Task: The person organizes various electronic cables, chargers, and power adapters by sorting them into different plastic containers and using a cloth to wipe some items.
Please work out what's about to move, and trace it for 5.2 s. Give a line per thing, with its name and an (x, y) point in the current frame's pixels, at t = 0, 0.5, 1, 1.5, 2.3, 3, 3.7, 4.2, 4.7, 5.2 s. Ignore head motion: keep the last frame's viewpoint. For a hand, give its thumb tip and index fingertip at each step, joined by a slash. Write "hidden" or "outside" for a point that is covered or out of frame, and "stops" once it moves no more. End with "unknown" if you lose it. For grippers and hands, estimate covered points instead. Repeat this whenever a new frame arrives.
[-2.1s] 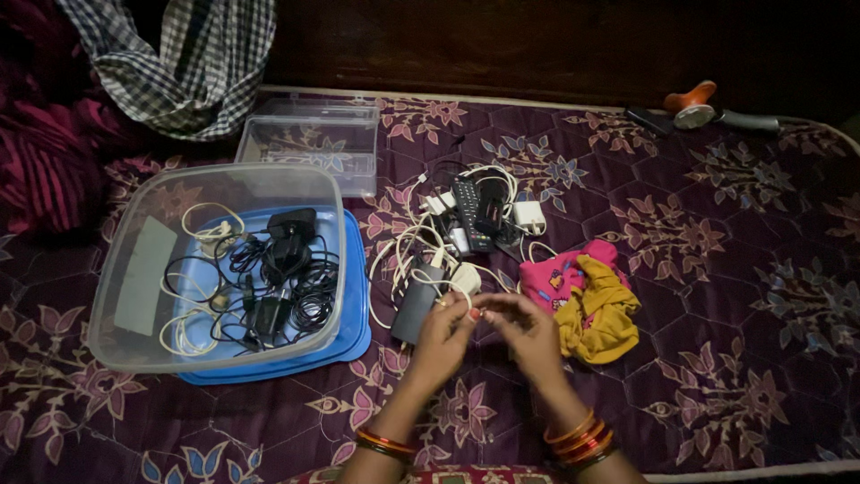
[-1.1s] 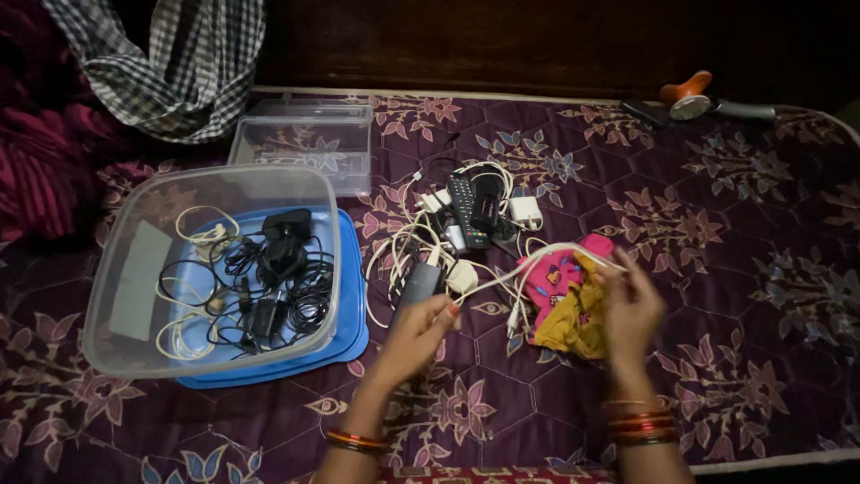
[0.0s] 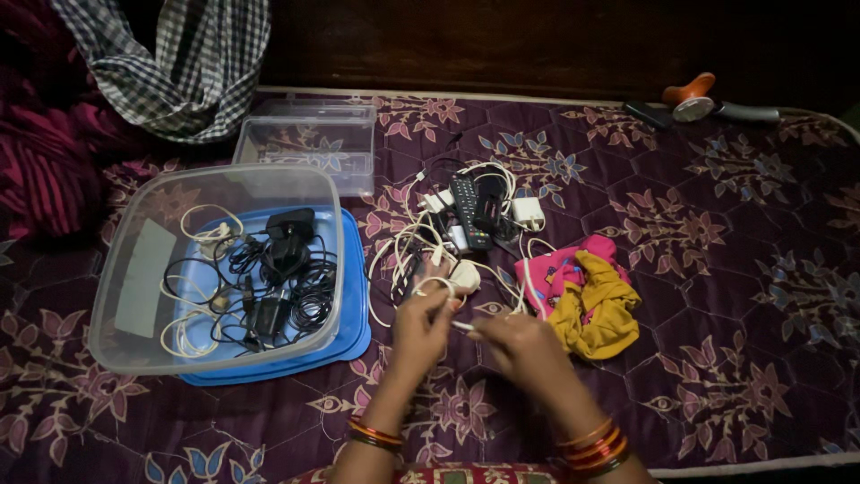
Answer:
white power cord with two-pin plug: (446, 301) (504, 330) (452, 317) (454, 308) (433, 302) (501, 332) (482, 324) (484, 340) (491, 327) (479, 318)
left hand: (454, 301)/(465, 287) (493, 346)/(488, 365) (441, 289)/(452, 300) (443, 307)/(447, 304) (421, 277)/(437, 283) (485, 341)/(484, 354) (477, 317)/(488, 332) (475, 322)/(473, 311) (481, 324)/(476, 311) (468, 318)/(461, 304)
right hand: (478, 340)/(477, 326) (523, 315)/(519, 303) (462, 335)/(463, 332) (508, 313)/(510, 305) (465, 343)/(460, 331) (497, 333)/(504, 319) (494, 320)/(494, 272) (488, 323)/(483, 307) (494, 308)/(494, 295) (486, 317)/(486, 299)

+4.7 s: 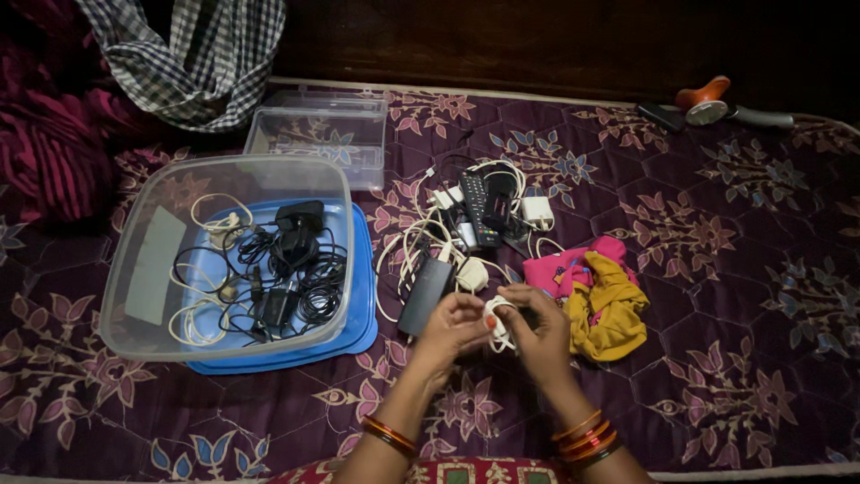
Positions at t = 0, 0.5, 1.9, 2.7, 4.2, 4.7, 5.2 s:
white power cord with two-pin plug: (499, 325) (487, 316) (477, 318) (471, 313) (407, 283) (401, 276) (386, 261)
dark grey power brick with white cord: (425, 294) (425, 294) (425, 294) (425, 294) (425, 294) (459, 297) (511, 268)
black remote control: (477, 207) (477, 207) (477, 207) (477, 207) (477, 207) (478, 196) (500, 192)
square white charger with cable: (536, 210) (536, 210) (536, 210) (536, 210) (536, 210) (537, 205) (550, 189)
left hand: (488, 322)/(483, 309) (475, 315)/(469, 301) (465, 296)/(448, 277) (458, 300)/(466, 286) (394, 276)/(397, 268) (393, 278)/(394, 267) (389, 274)/(388, 264)
right hand: (502, 306)/(502, 293) (494, 315)/(494, 297) (487, 321)/(491, 301) (499, 308)/(487, 305) (434, 285)/(434, 268) (466, 284)/(460, 245) (441, 197)/(414, 164)

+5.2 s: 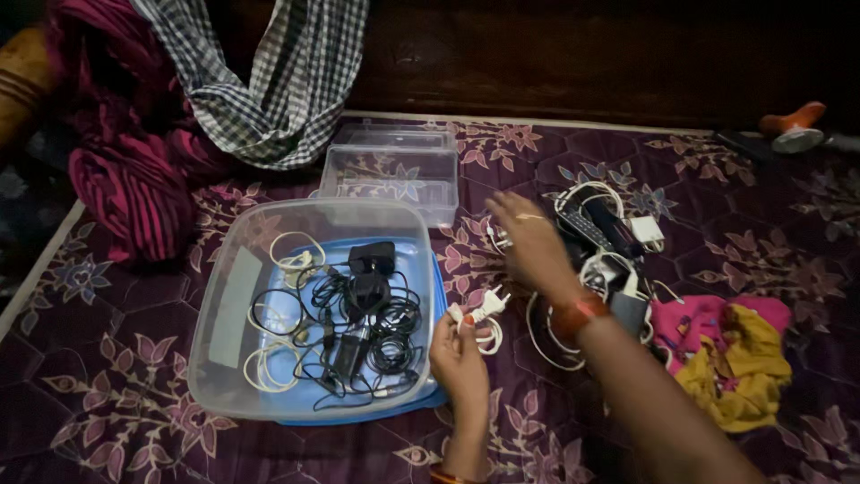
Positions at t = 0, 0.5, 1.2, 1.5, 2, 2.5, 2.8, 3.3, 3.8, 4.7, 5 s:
white power cord with two-pin plug: (482, 320) (483, 315) (482, 313) (487, 313) (483, 312) (447, 305) (425, 299) stops
small clear hinged box: (392, 172) (474, 212) (510, 280) (523, 272) (461, 273) (464, 270) (464, 270) (469, 277) (482, 285) stops
large clear plastic tub: (316, 307) (316, 307) (316, 307) (316, 307) (316, 307) (316, 307) (316, 307) (275, 308) (302, 303) (285, 310) (285, 310)
blue plastic lid: (349, 331) (349, 331) (349, 331) (349, 331) (349, 331) (349, 331) (349, 331) (290, 330) (309, 322) (301, 327) (301, 327)
small coiled cream cable: (297, 255) (297, 255) (297, 255) (297, 255) (297, 255) (297, 255) (297, 255) (297, 255) (297, 255) (389, 235) (449, 261)
left hand: (467, 322)/(465, 310) (467, 313)/(467, 304) (466, 312)/(464, 302) (470, 310)/(468, 302) (465, 307)/(460, 298) (431, 310)/(423, 291) (428, 313)/(403, 290) (398, 342)/(389, 335) (336, 332)/(302, 314) (407, 305)/(389, 282) (488, 309)/(464, 281)
right hand: (519, 239)/(491, 205) (488, 300)/(488, 290) (578, 375)/(568, 363) (610, 331)/(594, 320) (523, 323)/(518, 319) (462, 298)/(455, 281) (437, 291)/(434, 271) (431, 343)/(442, 337) (315, 272)/(308, 248) (443, 260)/(423, 238) (515, 284)/(503, 259)

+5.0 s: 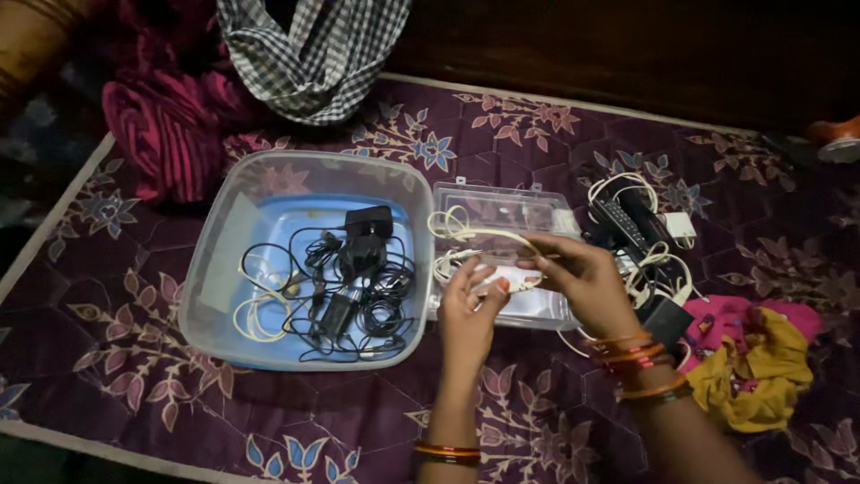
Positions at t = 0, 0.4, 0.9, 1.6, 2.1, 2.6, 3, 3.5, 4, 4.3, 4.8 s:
small coiled cream cable: (470, 231) (514, 266) (478, 285) stops
looped cream cable with chunky connector: (265, 313) (265, 313) (265, 313) (269, 317) (335, 196) (557, 207) (529, 303) (544, 228) (517, 274) (524, 261) (511, 274)
left hand: (505, 284)/(482, 255) (511, 304)/(495, 286) (436, 290)/(432, 261) (211, 380)/(193, 367) (345, 281)/(290, 274) (419, 285)/(420, 257) (467, 289)/(475, 257) (471, 278)/(476, 259) (518, 310)/(499, 278) (522, 309)/(495, 267) (500, 312)/(502, 310)
right hand: (536, 261)/(526, 235) (554, 264)/(542, 248) (481, 240)/(485, 233) (285, 319)/(274, 304) (353, 160)/(351, 165) (567, 180)/(553, 181) (497, 309)/(491, 294) (582, 217)/(577, 227) (541, 280)/(545, 265) (534, 279)/(541, 250) (536, 294)/(540, 289)

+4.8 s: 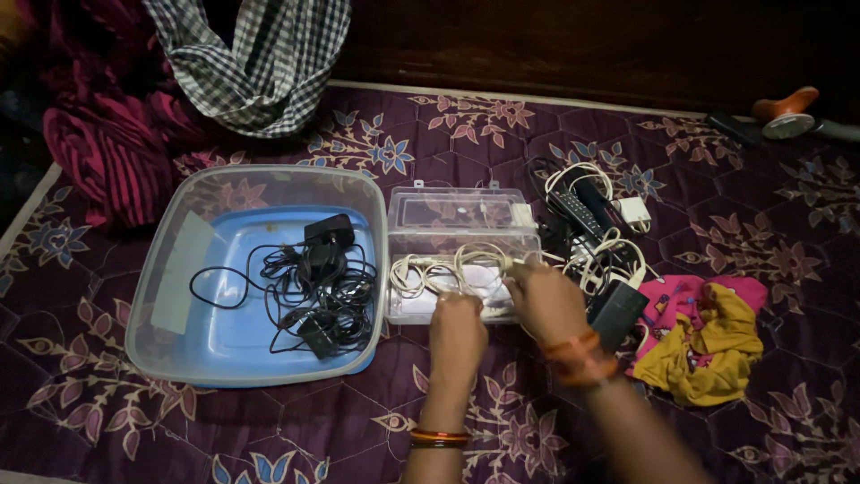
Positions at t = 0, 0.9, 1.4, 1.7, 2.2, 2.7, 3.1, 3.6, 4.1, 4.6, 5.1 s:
small clear hinged box: (464, 254) (466, 192) stops
large clear plastic tub: (261, 273) (278, 275) (270, 268) stops
looped cream cable with chunky connector: (484, 268) (481, 200) stops
dark grey power brick with white cord: (614, 316) (614, 316) (614, 316) (607, 320) (535, 341) (531, 349) (544, 368) (560, 373) (474, 307) (479, 314) (461, 317)
left hand: (475, 305)/(477, 304) (390, 326)/(389, 321) (521, 317)/(510, 276) (529, 343)/(522, 310) (517, 364)/(517, 317) (530, 355)/(521, 332) (550, 377)/(558, 356) (574, 376)/(579, 366) (478, 304)/(484, 285) (465, 321)/(487, 269) (471, 303)/(453, 288)
right hand: (509, 286)/(513, 280) (502, 238)/(499, 227) (635, 320)/(664, 295) (587, 321)/(638, 291) (551, 313)/(543, 322) (547, 307)/(537, 314) (571, 308)/(544, 302) (564, 302)/(547, 299) (521, 366)/(527, 370) (588, 307)/(579, 296) (598, 309)/(620, 290)

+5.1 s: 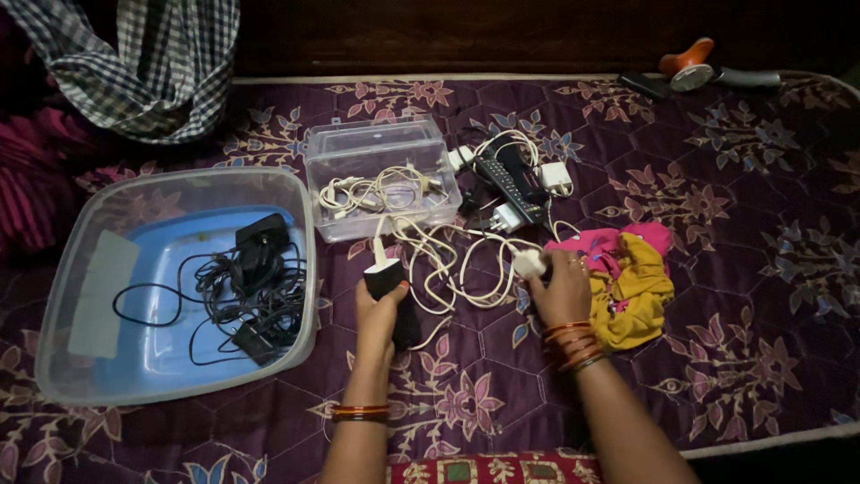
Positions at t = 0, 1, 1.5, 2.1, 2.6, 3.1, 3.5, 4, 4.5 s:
white three-pin plug with cord: (529, 263) (499, 269) (449, 287) (449, 287) (449, 287) hidden hidden hidden hidden
pink and yellow cloth: (618, 284) (618, 284) (618, 282) (606, 277) (600, 276) (550, 310) (542, 316) stops
small white wall charger: (507, 218) (507, 218) (507, 218) (511, 207) (492, 245) (469, 290) (466, 287) (462, 282) (446, 286)
left hand: (405, 288)/(387, 276) (437, 270)/(438, 248) (389, 274)/(379, 265) (433, 273)/(417, 256) (435, 268)/(419, 248) (479, 302)/(459, 273) (457, 285)/(457, 261) (448, 283)/(450, 262) (433, 274)/(445, 266)
right hand: (527, 277)/(545, 257) (486, 281)/(499, 251) (592, 287)/(604, 257) (520, 244)/(530, 211) (513, 256)/(507, 220) (524, 291)/(533, 262) (468, 305)/(465, 278) (477, 295)/(490, 269) (458, 320)/(474, 281)

